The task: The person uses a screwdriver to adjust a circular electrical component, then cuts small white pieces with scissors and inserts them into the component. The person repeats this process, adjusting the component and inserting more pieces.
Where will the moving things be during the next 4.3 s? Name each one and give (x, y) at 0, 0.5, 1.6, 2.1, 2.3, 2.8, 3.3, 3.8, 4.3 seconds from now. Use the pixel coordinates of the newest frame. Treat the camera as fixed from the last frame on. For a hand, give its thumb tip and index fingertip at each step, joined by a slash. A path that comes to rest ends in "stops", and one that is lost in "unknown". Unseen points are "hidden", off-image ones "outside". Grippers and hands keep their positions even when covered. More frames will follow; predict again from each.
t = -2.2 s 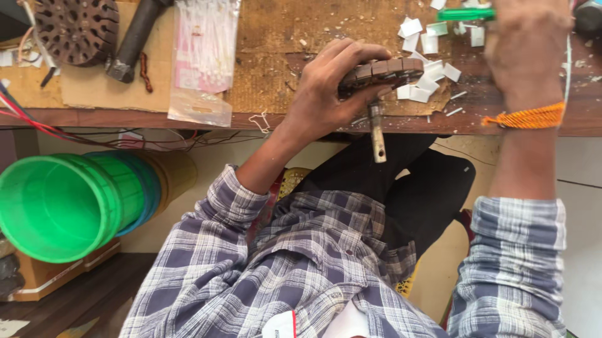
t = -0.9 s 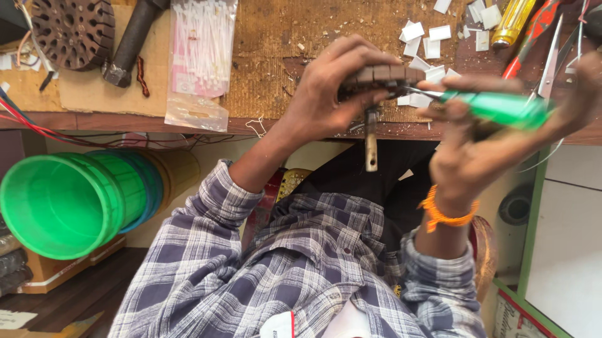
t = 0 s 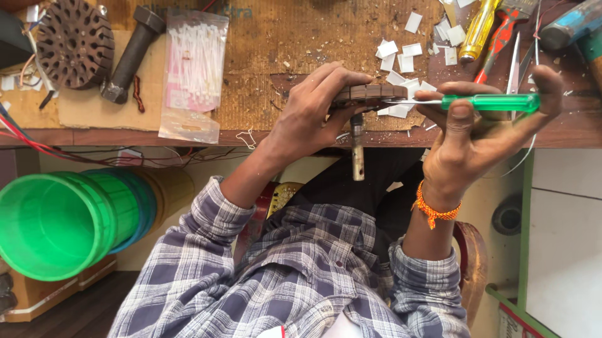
circular stator with copper coils and shaft: (365, 95) (366, 95) (371, 92) (365, 91) (348, 93) (354, 86) (349, 91) (358, 89) (358, 86)
small green-handled screwdriver: (466, 102) (451, 89) (445, 81) (481, 90) (487, 76) (505, 40) stops
left hand: (355, 111)/(364, 79) (361, 110)/(370, 77) (369, 103)/(382, 75) (362, 103)/(376, 76) (350, 106)/(362, 80) (341, 97)/(360, 74) (333, 107)/(347, 77) (345, 98)/(344, 73) (343, 111)/(339, 37)
right hand: (458, 101)/(535, 81) (426, 89)/(492, 69) (428, 82)/(491, 67) (438, 77)/(496, 50) (478, 53)/(510, 12) (392, 120)/(406, 72) (367, 109)/(358, 64) (372, 100)/(383, 74) (450, 92)/(450, 79)

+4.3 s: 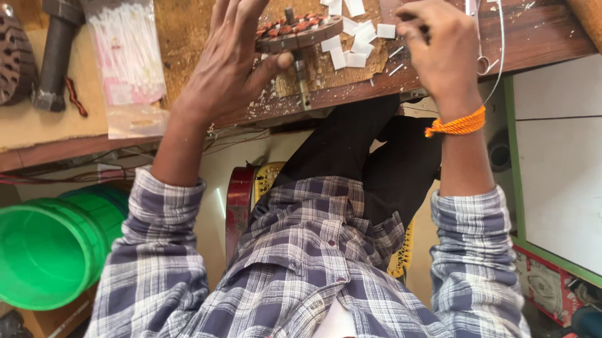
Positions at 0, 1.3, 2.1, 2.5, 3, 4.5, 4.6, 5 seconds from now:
circular stator with copper coils and shaft: (297, 34) (259, 60) stops
steel scissors: (476, 23) (476, 23) (476, 23) hidden hidden (426, 127) (419, 135) (362, 191)
small white insulation piece: hidden (401, 10) (413, 103) (393, 138) (365, 160) (361, 156) (365, 155) (368, 150)
left hand: (294, 69)/outside (181, 61)/(229, 26) (154, 158)/(215, 134) (363, 152)/(364, 134) (362, 156)/(365, 147) (359, 152)/(362, 152) (362, 151)/(367, 147) (368, 142)/(369, 141)
right hand: (404, 28)/(401, 13) (415, 28)/outside (410, 98)/(416, 83) (402, 135)/(401, 129) (367, 163)/(368, 155) (437, 124)/(445, 115) (411, 145)/(418, 134) (349, 238)/(339, 203)

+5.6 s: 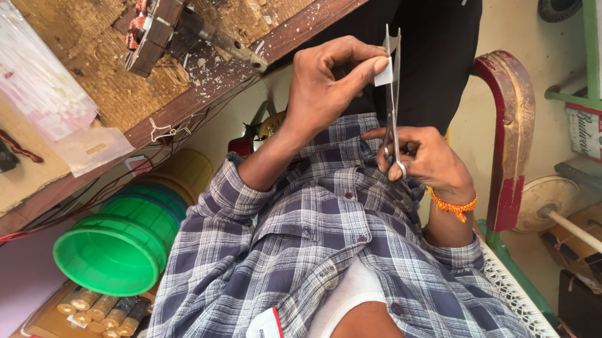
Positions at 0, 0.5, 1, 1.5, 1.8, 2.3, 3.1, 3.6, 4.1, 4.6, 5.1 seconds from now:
steel scissors: (392, 108) (393, 105) (388, 103) (463, 82) (373, 114) (376, 109) (456, 65) (446, 74) (429, 78) (456, 75) (370, 120)
small white insulation piece: (384, 72) (384, 69) (377, 72) (365, 61) (368, 77) (371, 89) (366, 103) (386, 107) (384, 103) (382, 99) (356, 77)
left hand: (381, 61)/(383, 54) (382, 57)/(383, 51) (374, 58)/(377, 57) (362, 47)/(370, 43) (364, 63)/(366, 63) (371, 76)/(371, 77) (361, 105)/(358, 38) (384, 112)/(383, 75) (377, 114)/(378, 102) (378, 108)/(383, 88) (350, 70)/(356, 64)
right hand: (384, 177)/(369, 140) (383, 175)/(373, 141) (383, 169)/(375, 148) (422, 158)/(393, 117) (367, 185)/(340, 143) (361, 180)/(352, 147) (388, 109)/(398, 70) (391, 113)/(396, 86) (373, 112)/(383, 88) (382, 104)/(400, 90) (370, 191)/(344, 147)

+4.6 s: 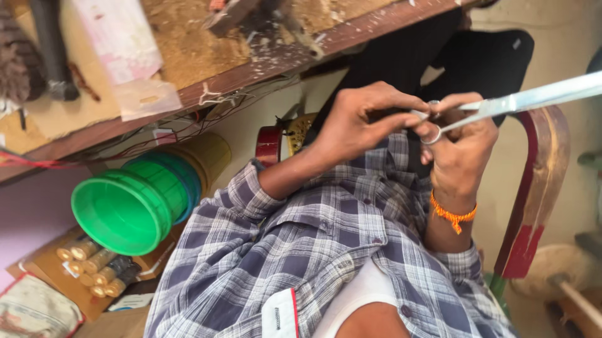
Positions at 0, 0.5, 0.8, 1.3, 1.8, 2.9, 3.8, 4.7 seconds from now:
steel scissors: (499, 106) (405, 132) (404, 124) (401, 116) (400, 115) (505, 113) (398, 124) (431, 106)
small white insulation piece: (420, 115) (400, 89) (398, 85) (392, 80) (393, 80) (397, 77) (393, 108) (422, 81)
left hand: (414, 123)/(423, 104) (396, 80)/(402, 76) (394, 76)/(399, 71) (389, 68)/(395, 62) (389, 69)/(395, 64) (382, 70)/(387, 67) (392, 97)/(387, 98) (413, 76)/(423, 65)
right hand: (418, 121)/(438, 112) (388, 203)/(370, 157) (387, 198)/(373, 157) (388, 191)/(380, 157) (386, 190)/(376, 161) (451, 175)/(430, 137) (385, 190)/(386, 166) (391, 166)/(397, 127)

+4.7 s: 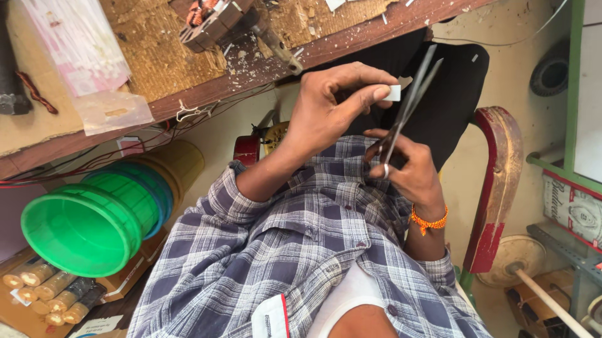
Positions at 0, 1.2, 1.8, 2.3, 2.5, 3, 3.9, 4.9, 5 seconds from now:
steel scissors: (403, 117) (383, 139) (461, 99) outside outside stops
small white insulation piece: (392, 93) (383, 102) (383, 85) (382, 116) (372, 120) (372, 64) hidden hidden hidden
left hand: (384, 88)/(392, 78) (381, 93)/(378, 97) (375, 85)/(377, 85) (371, 117)/(378, 108) (368, 118)/(370, 115) (364, 66)/(362, 61) (386, 75)/(383, 66) (364, 56)/(356, 48) (363, 57)/(358, 49)
right hand: (366, 172)/(369, 133) (364, 200)/(363, 175) (418, 143)/(417, 127) (520, 30)/(547, 26) outside (374, 75)/(376, 52) (398, 67)/(401, 56) (376, 46)/(372, 36) (377, 43)/(372, 34)

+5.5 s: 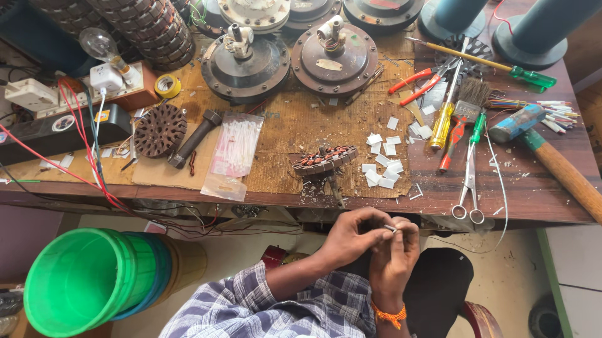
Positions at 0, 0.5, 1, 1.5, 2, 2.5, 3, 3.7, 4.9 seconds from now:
circular stator with copper coils and shaft: (325, 161) (325, 161) (325, 161) (325, 161) (325, 161) (325, 161) (325, 161) (325, 161) (354, 160)
small white insulation piece: (389, 227) (394, 231) hidden hidden hidden hidden (371, 256) (373, 265) (444, 282)
left hand: (390, 235)/(391, 224) (385, 233)/(389, 227) (373, 232)/(376, 232) (374, 234)/(371, 230) (370, 239)/(369, 230) (366, 258)/(371, 239) (365, 262)/(366, 251) (366, 263)/(365, 253) (347, 171)/(353, 149)
right hand: (400, 233)/(398, 228) (395, 233)/(398, 226) (378, 237)/(382, 235) (385, 233)/(383, 227) (378, 238)/(380, 232) (378, 244)/(375, 239) (377, 254)/(375, 254) (378, 264)/(377, 263) (441, 288)/(450, 279)

